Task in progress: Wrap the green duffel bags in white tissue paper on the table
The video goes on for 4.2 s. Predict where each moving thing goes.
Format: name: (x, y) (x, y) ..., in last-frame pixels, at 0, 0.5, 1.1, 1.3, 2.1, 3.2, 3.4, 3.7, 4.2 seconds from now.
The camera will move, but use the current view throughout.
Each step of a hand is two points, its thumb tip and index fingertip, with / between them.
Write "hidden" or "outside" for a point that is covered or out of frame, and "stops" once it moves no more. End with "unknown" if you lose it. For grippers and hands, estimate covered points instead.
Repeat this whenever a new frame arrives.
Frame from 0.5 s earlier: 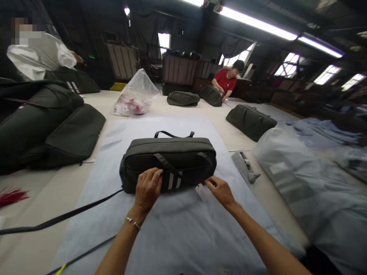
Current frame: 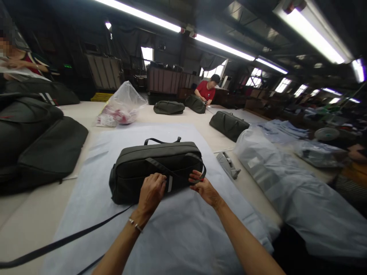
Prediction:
green duffel bag with white stripes: (158, 172) (148, 175) (150, 170) (155, 170) (151, 167) (156, 170) stops
left hand: (165, 182)/(167, 179) (201, 192)/(202, 182) (115, 170)/(117, 167) (110, 169)/(113, 163) (139, 154)/(143, 147) (162, 179)/(164, 178) (162, 180)/(164, 181) (163, 178)/(162, 180) (163, 173)/(165, 174)
right hand: (195, 183)/(194, 172) (200, 165)/(192, 171) (186, 129)/(182, 138) (180, 121)/(176, 126) (135, 138)/(136, 142) (161, 151)/(161, 145) stops

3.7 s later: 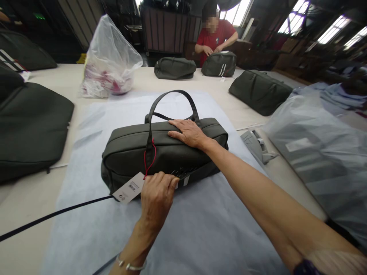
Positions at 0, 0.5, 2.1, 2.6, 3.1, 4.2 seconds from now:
green duffel bag with white stripes: (165, 157) (167, 157) (168, 159) (164, 164) (183, 158) (163, 162)
left hand: (175, 177)/(174, 179) (175, 167)/(177, 167) unknown

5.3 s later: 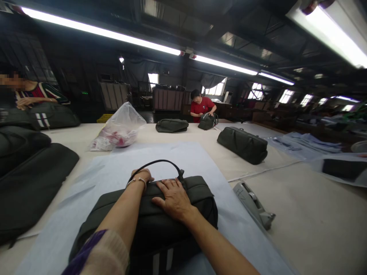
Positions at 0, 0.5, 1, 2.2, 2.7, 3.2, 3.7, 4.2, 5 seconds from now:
green duffel bag with white stripes: (149, 225) (145, 237) (139, 244) (152, 229) (156, 250) (150, 263) (166, 223) (162, 225) (155, 229)
white tissue paper sheet: (155, 172) (155, 172) (155, 172) (155, 172) (155, 172) (155, 172) (155, 172) (151, 186) (154, 181)
right hand: (151, 201)/(155, 184) (182, 172)/(184, 154) (164, 188)/(161, 172) (211, 187)/(204, 183) (230, 201)/(218, 198) (230, 217)/(216, 210) (189, 163)/(187, 163) (176, 165)/(175, 159) (174, 175)/(176, 176)

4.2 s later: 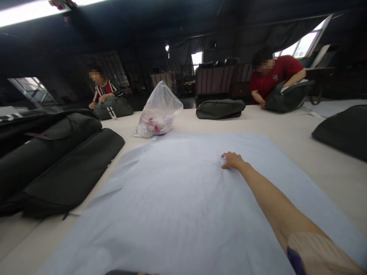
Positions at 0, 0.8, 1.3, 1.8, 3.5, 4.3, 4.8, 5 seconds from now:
right hand: (224, 167)/(222, 158) (235, 266)/(243, 273) unknown

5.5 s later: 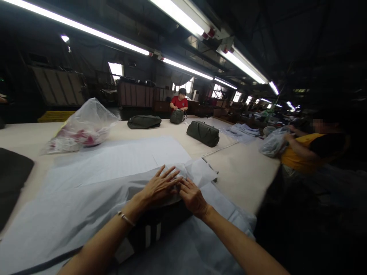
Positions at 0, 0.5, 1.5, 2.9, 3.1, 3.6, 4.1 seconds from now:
white tissue paper sheet: (129, 199) (134, 192) (147, 201) outside outside (134, 255) (131, 219)
left hand: (176, 189)/(184, 177) (170, 196)/(179, 183) (172, 195)/(180, 183) (177, 197)/(179, 182) (174, 194)/(180, 183) (172, 200)/(180, 188) (166, 185)/(170, 183)
right hand: (182, 192)/(176, 195) (210, 174)/(204, 172) outside outside outside (209, 213)/(208, 215) (171, 160)/(172, 165)

